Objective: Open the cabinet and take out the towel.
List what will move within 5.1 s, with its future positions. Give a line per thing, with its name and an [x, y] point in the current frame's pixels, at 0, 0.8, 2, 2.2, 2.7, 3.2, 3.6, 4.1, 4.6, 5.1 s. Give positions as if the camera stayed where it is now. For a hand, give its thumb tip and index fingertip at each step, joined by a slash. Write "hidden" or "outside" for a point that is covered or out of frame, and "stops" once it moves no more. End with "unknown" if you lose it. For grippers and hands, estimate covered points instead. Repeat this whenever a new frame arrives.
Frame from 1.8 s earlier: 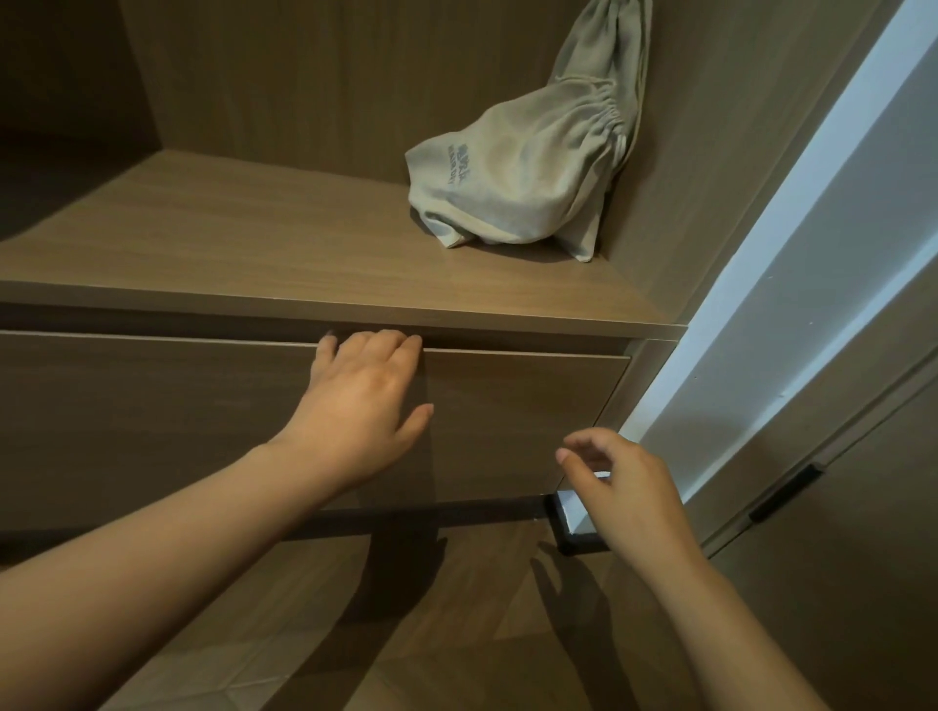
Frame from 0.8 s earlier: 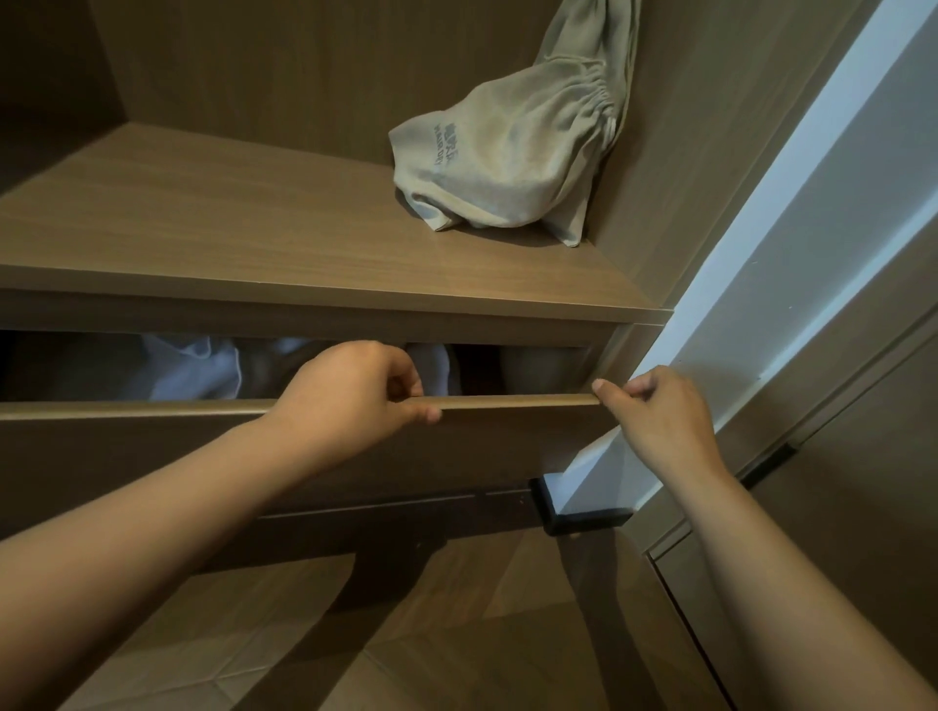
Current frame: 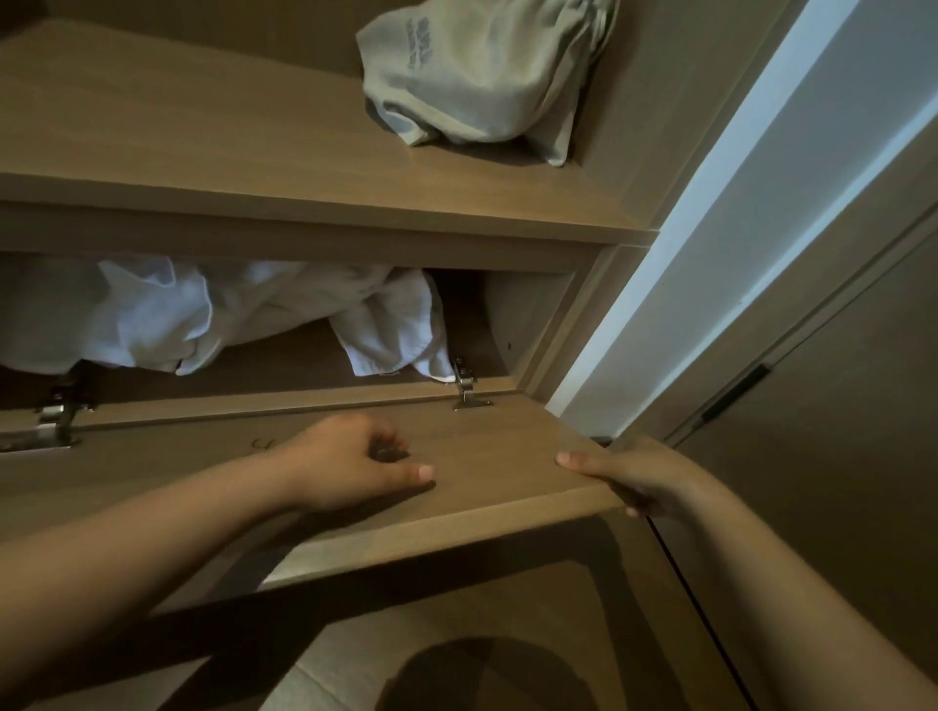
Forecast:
wooden flip-down cabinet door: [264, 491] [273, 532] [251, 520] stops
white towel: [234, 311] [234, 311] [234, 311] [234, 311] [234, 311] [230, 299] [237, 298] [254, 307] [255, 310] [286, 332]
left hand: [439, 469]/[418, 455] [386, 548]/[386, 469] [329, 502]/[330, 445] [252, 452]/[232, 390] [201, 371]/[105, 307] [225, 326]/[166, 304] [217, 299]/[166, 298] [224, 341]/[195, 327] [224, 367]/[190, 343] [227, 417]/[196, 388]
right hand: [558, 459]/[586, 481] [520, 538]/[538, 538] [442, 530]/[457, 456] [375, 501]/[378, 424] [317, 495]/[335, 410] [319, 496]/[341, 409] [319, 497]/[340, 409] [383, 354]/[417, 355] [382, 360]/[409, 322] [397, 430]/[416, 382]

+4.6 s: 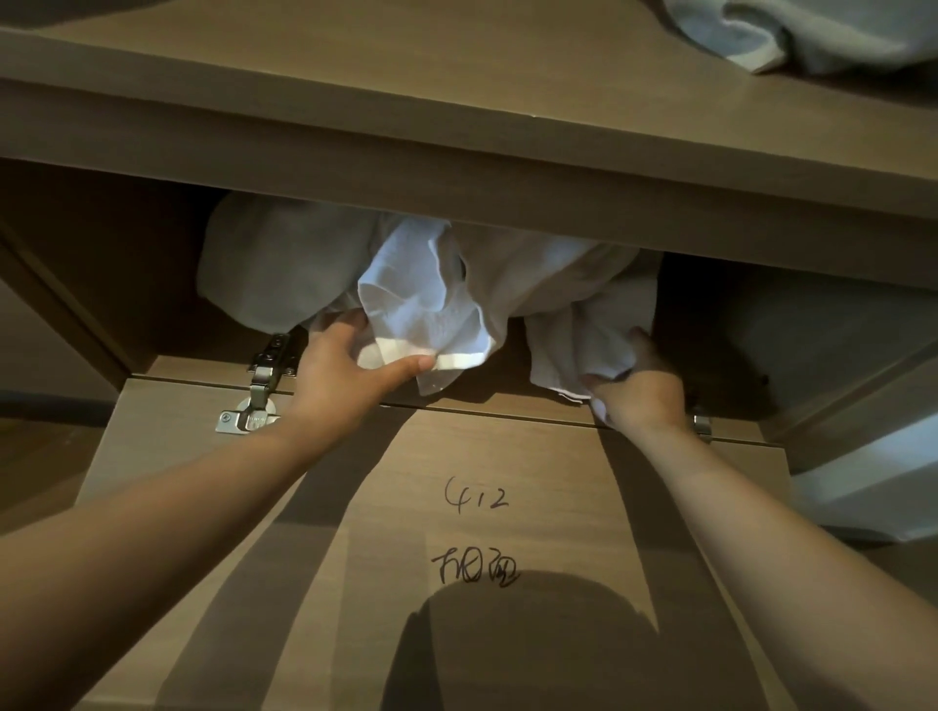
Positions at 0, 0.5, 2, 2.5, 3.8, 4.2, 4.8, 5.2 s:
white towel: [454, 290] [492, 322] [517, 341] [528, 363] [502, 398] [510, 410] [506, 420] [500, 443]
left hand: [428, 357]/[393, 321] [431, 423]/[398, 378] [505, 410]/[433, 328] [479, 430]/[404, 355] [469, 294]/[427, 343] [551, 334]/[416, 337] [512, 383]/[463, 382] [484, 443]/[466, 395]
right hand: [586, 371]/[627, 328] [607, 470]/[638, 412] [663, 307]/[661, 325] [656, 406]/[662, 458] [567, 521]/[575, 377] [731, 320]/[659, 354] [632, 347]/[579, 360] [590, 392]/[591, 359]

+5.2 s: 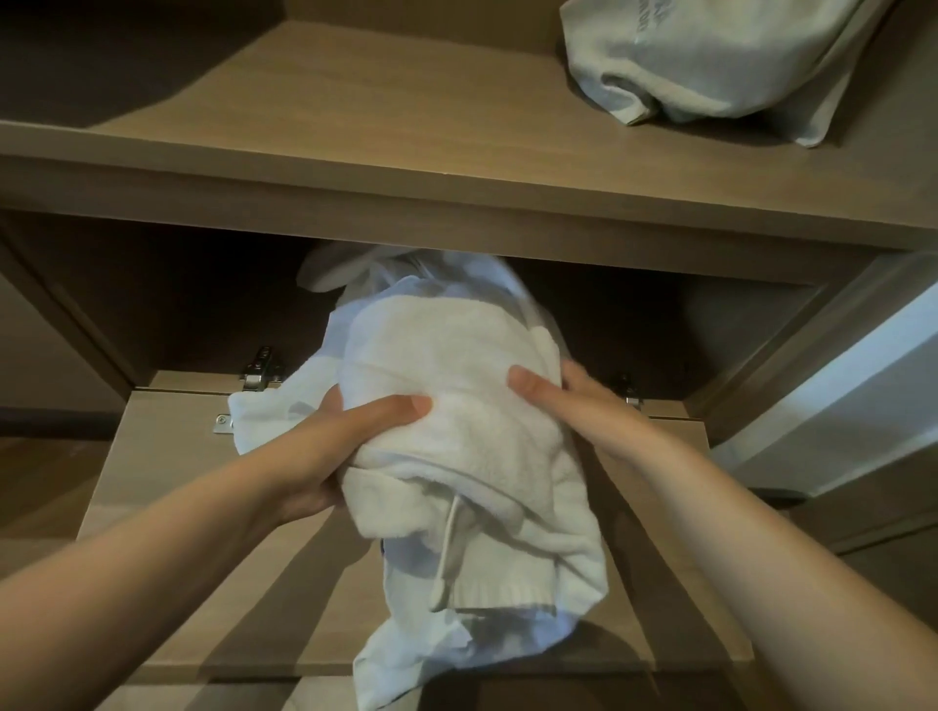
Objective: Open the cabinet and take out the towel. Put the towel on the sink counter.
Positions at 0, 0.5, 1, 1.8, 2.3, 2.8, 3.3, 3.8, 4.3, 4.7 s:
white towel: [454, 425] [453, 430] [457, 434] [620, 470] [747, 410] hidden hidden hidden hidden hidden
left hand: [428, 413]/[422, 386] [419, 409]/[416, 379] [427, 375]/[425, 369] [619, 396]/[571, 377] [754, 278]/[675, 372] unknown
right hand: [511, 372]/[530, 353] [525, 338]/[546, 353] [494, 345]/[509, 333] [709, 342]/[666, 317] [808, 237]/[745, 311] unknown

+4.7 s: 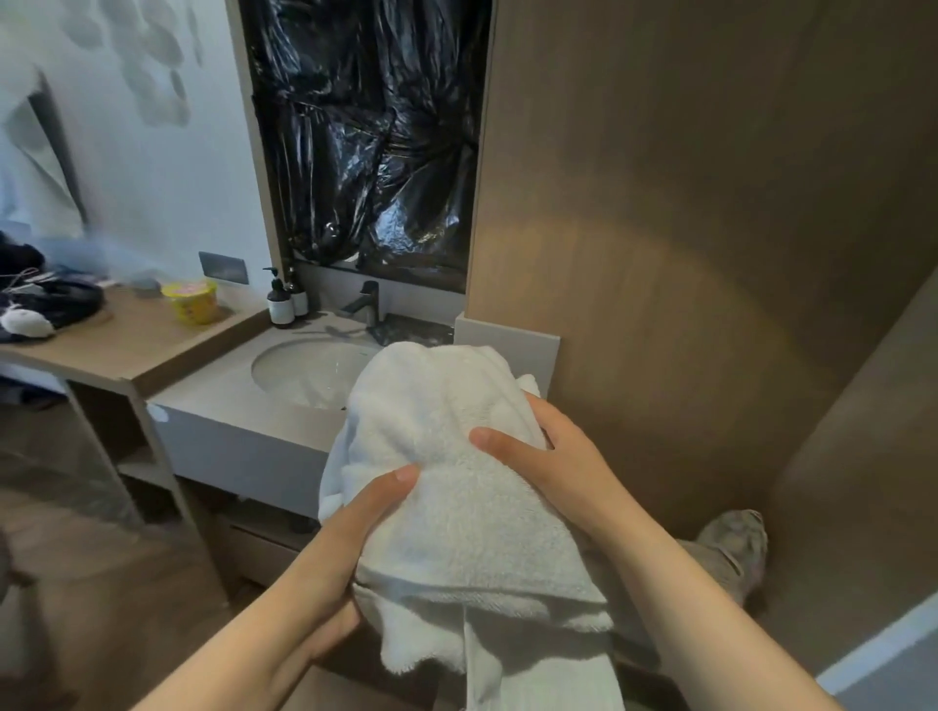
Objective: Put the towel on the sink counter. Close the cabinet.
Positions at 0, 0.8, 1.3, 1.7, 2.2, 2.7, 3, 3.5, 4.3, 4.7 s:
white towel: [466, 506] [422, 335] [437, 318] [446, 346] [448, 355] [457, 359] [448, 347] [528, 440] stops
left hand: [423, 481]/[413, 462] [389, 307]/[400, 318] [423, 298]/[422, 317] [452, 354]/[446, 355] [446, 388]/[433, 362] [462, 398]/[472, 376] [478, 416]/[486, 408] [439, 492]/[462, 491] outside outside
right hand: [475, 428]/[484, 384] [425, 283]/[434, 271] [449, 288]/[462, 277] [475, 352]/[495, 333] [480, 373]/[514, 365] [491, 427]/[517, 421] [507, 469]/[528, 465] [477, 622]/[512, 626] outside outside

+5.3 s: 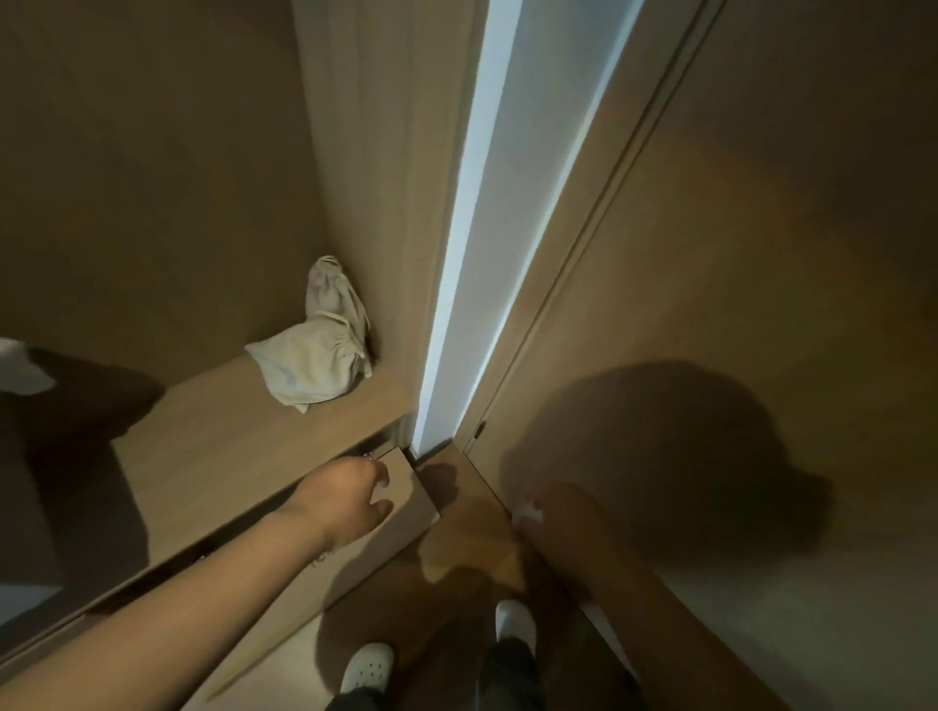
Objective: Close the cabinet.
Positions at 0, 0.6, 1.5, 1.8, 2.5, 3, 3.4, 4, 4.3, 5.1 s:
wooden flip-down cabinet door: [322, 564] [322, 564] [322, 564] [322, 564] [308, 560] [309, 563] [310, 561] [312, 561] [308, 549] [298, 534]
left hand: [395, 495]/[391, 472] [408, 529]/[392, 522] [381, 532]/[369, 517] [386, 539]/[371, 521] [386, 552]/[371, 534] [399, 560]/[378, 530] [391, 555]/[380, 523] [377, 521]/[370, 505] [368, 505]/[359, 495] [356, 486]/[327, 459]
right hand: [518, 508]/[523, 501] [494, 486]/[487, 469] [416, 493]/[412, 471] [420, 497]/[420, 471] [421, 522]/[426, 504] [421, 516]/[429, 505] [422, 504]/[429, 501] [423, 485]/[420, 472] [419, 472]/[419, 465] [397, 452]/[397, 444]

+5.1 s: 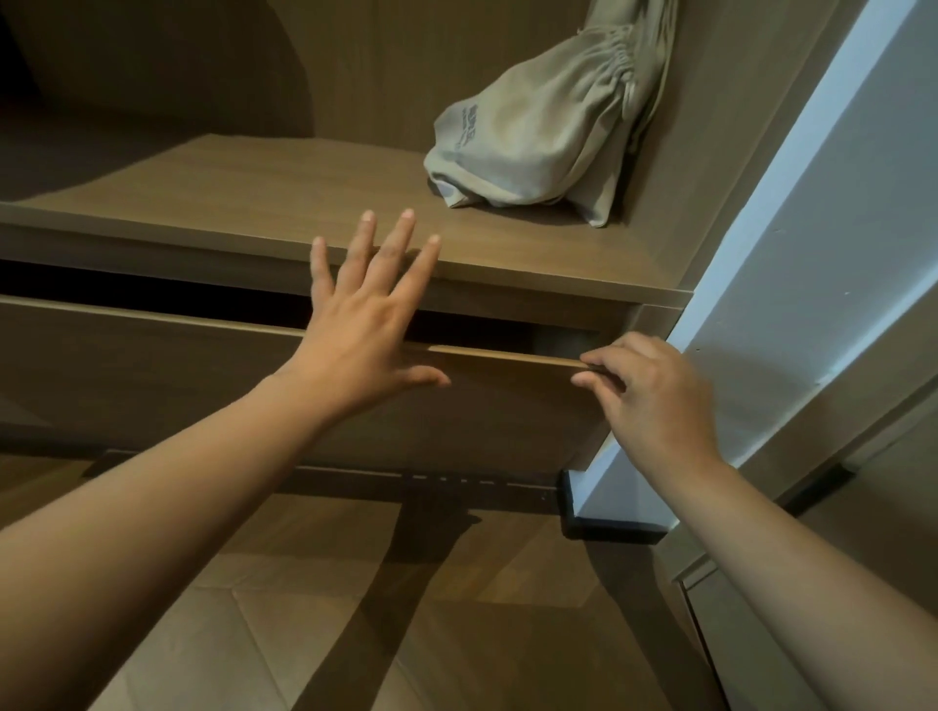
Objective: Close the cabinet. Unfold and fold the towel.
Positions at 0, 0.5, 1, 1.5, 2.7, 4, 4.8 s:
wooden flip-down cabinet door: [278, 403] [286, 381] [291, 369] [294, 356] stops
left hand: [449, 375]/[432, 233] [446, 347]/[421, 239] [428, 329]/[413, 241] [409, 330]/[404, 240] [425, 311]/[408, 229] unknown
right hand: [579, 376]/[587, 357] [566, 355]/[610, 269] [562, 334]/[608, 269] [557, 335]/[607, 272] [573, 349]/[599, 292] unknown

